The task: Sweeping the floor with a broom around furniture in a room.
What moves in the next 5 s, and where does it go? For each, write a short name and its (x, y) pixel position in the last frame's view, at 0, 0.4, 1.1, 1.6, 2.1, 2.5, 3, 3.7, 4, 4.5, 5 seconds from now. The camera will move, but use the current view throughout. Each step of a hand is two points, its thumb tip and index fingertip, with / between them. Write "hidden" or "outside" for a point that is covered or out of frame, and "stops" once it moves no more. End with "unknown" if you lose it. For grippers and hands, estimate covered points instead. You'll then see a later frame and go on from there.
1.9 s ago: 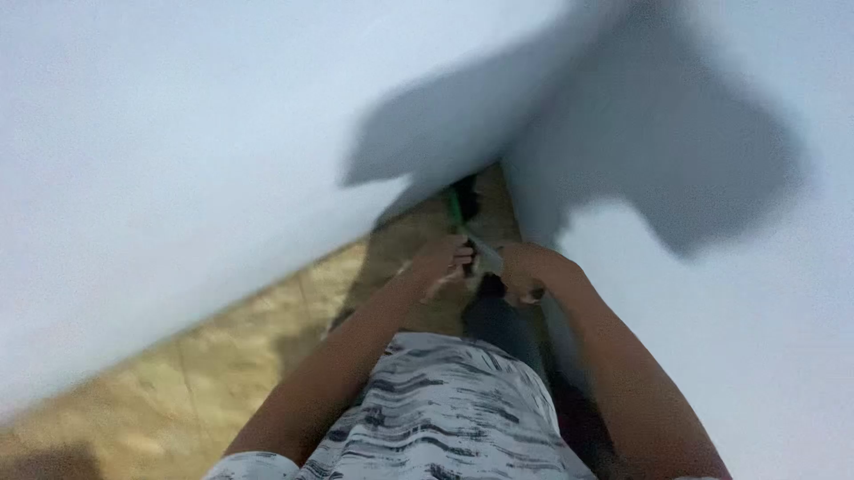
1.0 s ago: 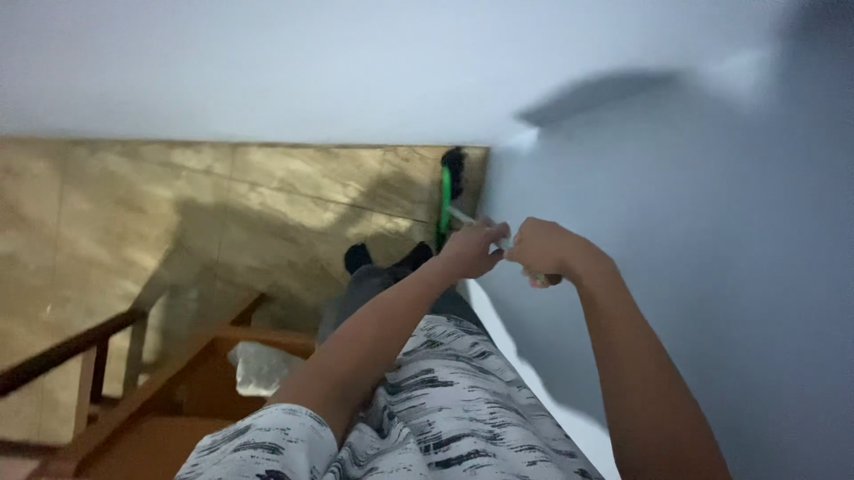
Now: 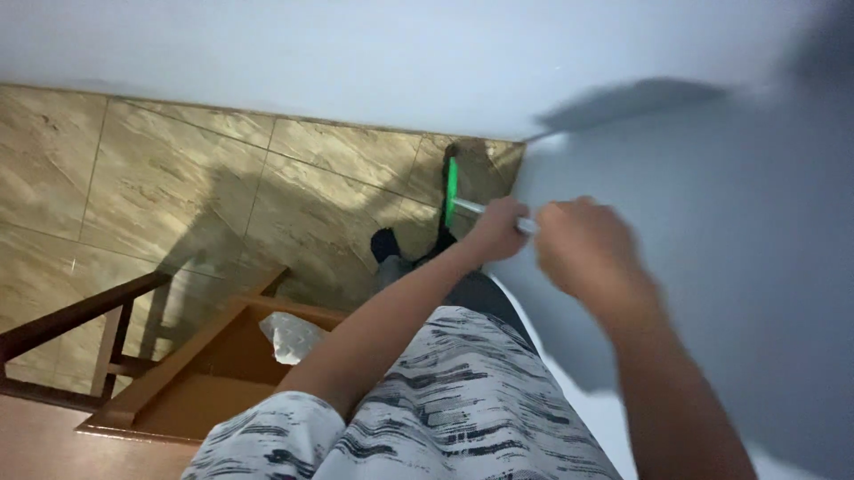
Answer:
green-headed broom with black bristles: (470, 207) (379, 195) (559, 197) (498, 194) (551, 185) (491, 197) (503, 207) (441, 218) (393, 234) (280, 242) (252, 258)
left hand: (528, 231)/(525, 219) (440, 224)/(422, 207) (584, 244)/(577, 240) (540, 240)/(532, 230) (564, 226)/(558, 223) (525, 232)/(520, 217) (519, 239)/(514, 240) (499, 229)/(481, 222) (448, 239)/(433, 231) (363, 208)/(350, 205) (324, 204)/(302, 212)
right hand: (551, 240)/(556, 244) (430, 232)/(442, 234) (626, 212)/(629, 244) (599, 216)/(594, 234) (612, 188)/(623, 216) (587, 215)/(600, 240) (533, 228)/(549, 251) (536, 243)/(562, 268) (456, 249)/(479, 260) (369, 227)/(397, 238) (232, 222)/(270, 217)

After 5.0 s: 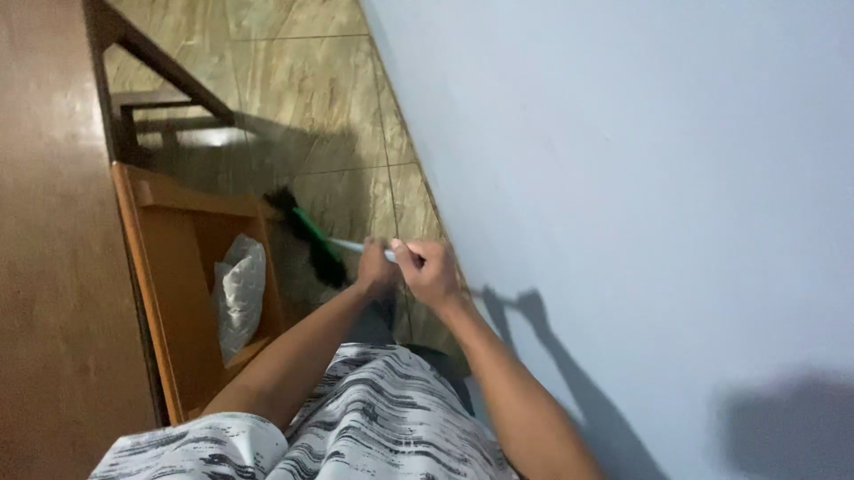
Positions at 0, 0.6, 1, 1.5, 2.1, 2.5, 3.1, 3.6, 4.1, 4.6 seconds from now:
green-headed broom with black bristles: (347, 245) (296, 216) (324, 191) (311, 256) (308, 272) (329, 273) (370, 275) (312, 271) (319, 281) (356, 268)
left hand: (404, 267)/(388, 252) (372, 216)/(362, 219) (391, 194)/(384, 196) (370, 250)/(363, 247) (360, 278)/(335, 262) (391, 267)/(374, 266) (454, 264)/(442, 259) (364, 263)/(354, 252) (387, 290)/(363, 265) (424, 256)/(417, 247)
right hand: (397, 244)/(411, 265) (357, 199)/(368, 228) (372, 169)/(384, 191) (366, 181)/(386, 212) (366, 242)/(375, 263) (380, 250)/(389, 268) (466, 222)/(479, 262) (382, 223)/(391, 246) (388, 248)/(390, 270) (398, 239)/(417, 273)

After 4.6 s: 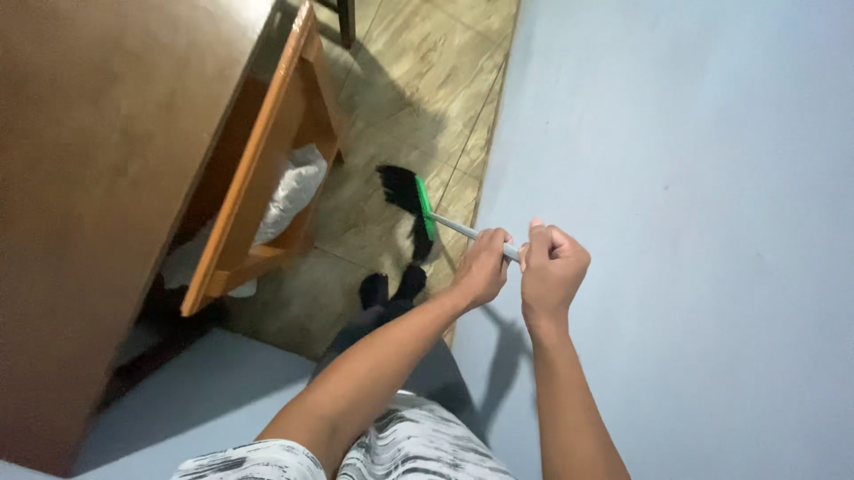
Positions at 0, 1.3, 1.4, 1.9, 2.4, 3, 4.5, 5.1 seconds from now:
green-headed broom with black bristles: (455, 227) (386, 249) (395, 250) (506, 158) (545, 50) outside outside outside
left hand: (508, 255)/(507, 243) (478, 251)/(466, 243) (484, 247)/(470, 242) (548, 195)/(536, 187) (587, 91)/(571, 92) outside (356, 9)/(359, 21) outside
right hand: (538, 222)/(535, 262) (459, 242)/(465, 294) (473, 235)/(484, 277) (552, 168)/(567, 192) (664, 25)/(656, 83) outside outside outside

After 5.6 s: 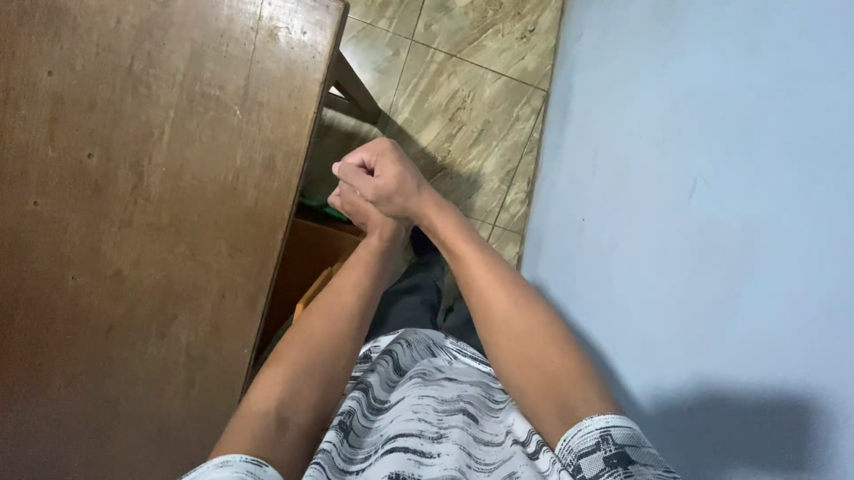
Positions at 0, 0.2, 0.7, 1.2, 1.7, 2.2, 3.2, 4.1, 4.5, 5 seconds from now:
green-headed broom with black bristles: (328, 211) (320, 207) (383, 182) (357, 202) (443, 205) (343, 208) (380, 236) (347, 244) (314, 198) (400, 227)
left hand: (364, 161)/(368, 173) (338, 171)/(356, 177) (426, 171)/(427, 179) (421, 208)/(411, 207) (511, 236)/(494, 224) (417, 220)/(403, 205) (470, 260)/(452, 236) (450, 254)/(435, 238) (378, 195)/(373, 193) (475, 259)/(464, 239)
right hand: (337, 168)/(369, 188) (315, 160)/(351, 170) (429, 154)/(440, 186) (407, 183)/(421, 206) (536, 200)/(530, 245) (395, 194)/(413, 234) (497, 230)/(471, 288) (480, 226)/(445, 282) (382, 191)/(380, 229) (464, 238)/(455, 274)

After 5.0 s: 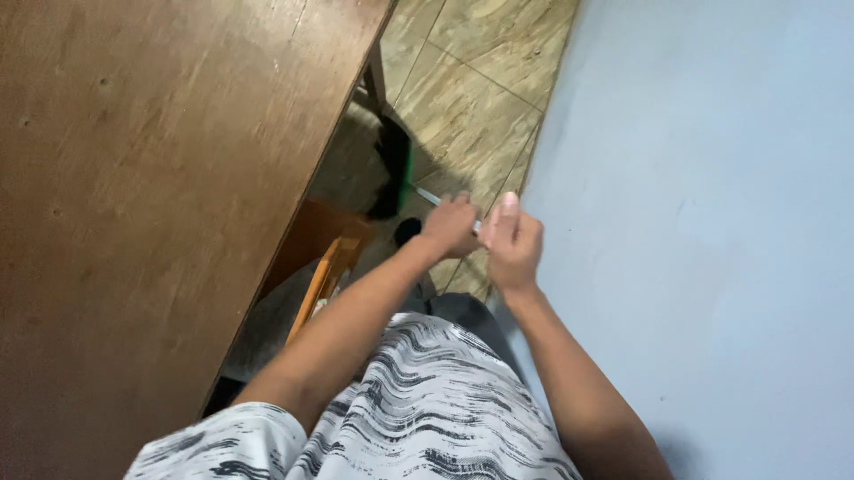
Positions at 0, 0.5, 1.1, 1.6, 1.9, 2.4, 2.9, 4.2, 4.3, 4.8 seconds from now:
green-headed broom with black bristles: (427, 196) (429, 191) (485, 200) (512, 311) (510, 411) (476, 463) (457, 354) (465, 327) (467, 286) (511, 260)
left hand: (483, 242)/(474, 222) (488, 235)/(474, 215) (531, 258)/(522, 232) (534, 356)/(542, 349) (528, 444)/(535, 437) outside (437, 381)/(451, 361) (457, 373)/(456, 368) (457, 360)/(458, 354) (474, 252)/(477, 253)
right hand: (508, 201)/(489, 238) (539, 194)/(523, 238) (567, 230)/(553, 275) (569, 434)/(563, 406) outside outside (445, 424)/(451, 420) (473, 383)/(472, 384) (468, 345)/(468, 346) (548, 343)/(548, 327)

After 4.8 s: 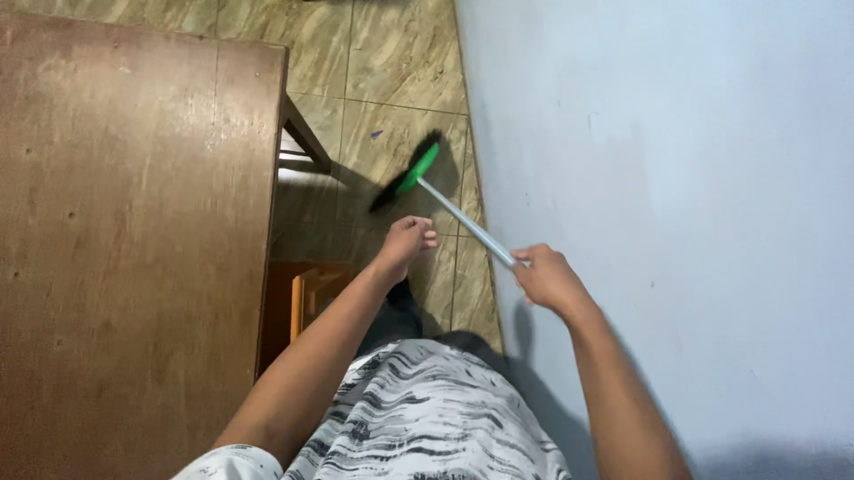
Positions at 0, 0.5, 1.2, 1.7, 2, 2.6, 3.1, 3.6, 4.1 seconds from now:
green-headed broom with black bristles: (455, 212) (416, 162) (512, 39) (444, 14) outside outside outside outside (293, 7)
left hand: (426, 222)/(432, 225) (411, 198)/(416, 199) (441, 95)/(447, 102) (399, 61)/(403, 67) (417, 73)/(425, 88) (396, 73)/(402, 84) (380, 57)/(387, 72) (382, 53)/(384, 75) (343, 36)/(355, 58)
right hand: (516, 265)/(514, 256) (453, 204)/(452, 210) (565, 53)/(563, 56) (468, 38)/(473, 36) (508, 1)/(513, 10) (407, 26)/(423, 30) outside (424, 6)/(433, 14) (349, 21)/(361, 26)

